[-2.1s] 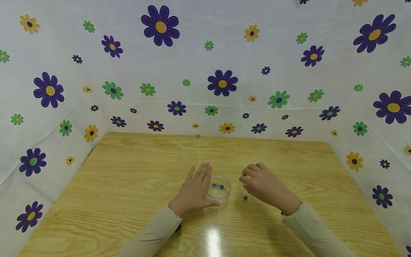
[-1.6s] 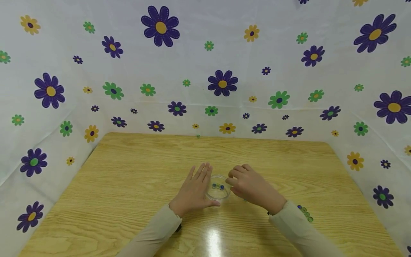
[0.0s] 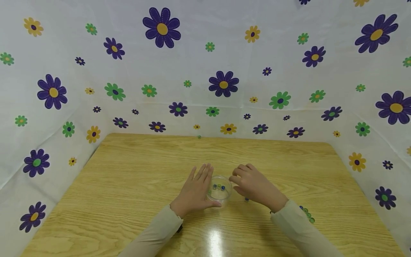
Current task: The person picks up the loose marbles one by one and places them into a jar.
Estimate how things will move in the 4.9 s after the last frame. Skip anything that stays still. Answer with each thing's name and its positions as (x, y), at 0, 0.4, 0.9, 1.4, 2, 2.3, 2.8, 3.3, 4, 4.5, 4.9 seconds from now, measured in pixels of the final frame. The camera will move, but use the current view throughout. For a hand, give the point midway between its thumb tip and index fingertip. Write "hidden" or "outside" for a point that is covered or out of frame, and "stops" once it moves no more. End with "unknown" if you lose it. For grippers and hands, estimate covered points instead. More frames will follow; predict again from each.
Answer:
right hand: (224, 180) (231, 183) (237, 190) (238, 193) stops

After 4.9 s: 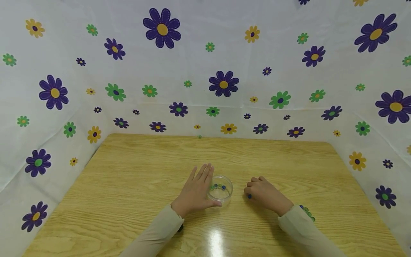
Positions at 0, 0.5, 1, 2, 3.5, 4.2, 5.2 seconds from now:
blue glass marble: (249, 196) (250, 195) (245, 187) (230, 185) (226, 190) stops
right hand: (240, 194) (241, 192) (236, 183) (221, 181) (221, 181) (223, 181) (236, 181)

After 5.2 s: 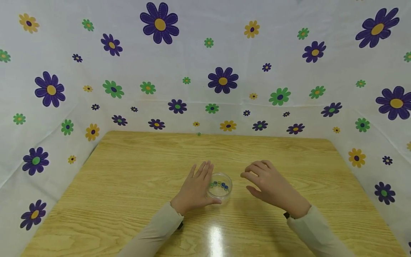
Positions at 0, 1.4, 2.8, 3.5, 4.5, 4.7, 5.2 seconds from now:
right hand: (236, 179) (291, 181) (286, 199) (290, 199) (297, 210) stops

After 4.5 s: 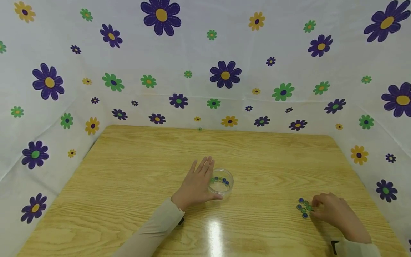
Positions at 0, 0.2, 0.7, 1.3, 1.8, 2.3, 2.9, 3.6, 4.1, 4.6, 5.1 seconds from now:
green glass marble: (313, 209) (313, 209) (314, 210) (314, 210) (315, 210) (316, 208) (305, 188) (289, 174) (273, 169) (252, 170) (236, 174)
right hand: (298, 207) (298, 208) (299, 208) (300, 208) (301, 208) (302, 205) (291, 186) (277, 174) (262, 168) (243, 169) (228, 173)

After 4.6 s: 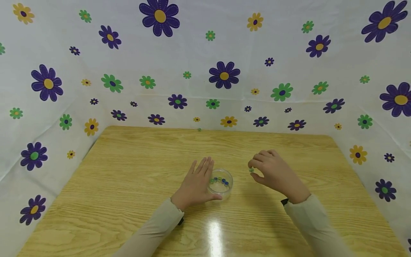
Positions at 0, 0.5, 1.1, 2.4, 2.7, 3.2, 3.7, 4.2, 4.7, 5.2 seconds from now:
green glass marble: (251, 170) (236, 175) (230, 179) (211, 183) stops
right hand: (242, 170) (228, 173) (222, 177) (223, 178) (224, 177) (231, 177) (245, 175) (259, 176) (274, 178) (285, 184)

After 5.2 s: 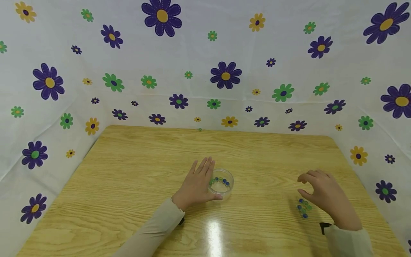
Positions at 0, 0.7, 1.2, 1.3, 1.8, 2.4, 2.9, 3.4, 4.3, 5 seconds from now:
yellow-green glass marble: (306, 203) (306, 203) (306, 203) (306, 203) (306, 203) (306, 200) (302, 193) (294, 184) (289, 180) (292, 179)
blue glass marble: (301, 201) (301, 201) (301, 201) (301, 201) (301, 201) (301, 201) (299, 198) (295, 190) (280, 179) (266, 164)
green glass marble: (309, 207) (309, 207) (309, 207) (309, 207) (309, 207) (307, 205) (302, 203) (295, 199) (281, 183) (270, 168)
right hand: (286, 184) (295, 196) (297, 201) (297, 202) (296, 204) (296, 204) (295, 199) (284, 182) (277, 180) (279, 178)

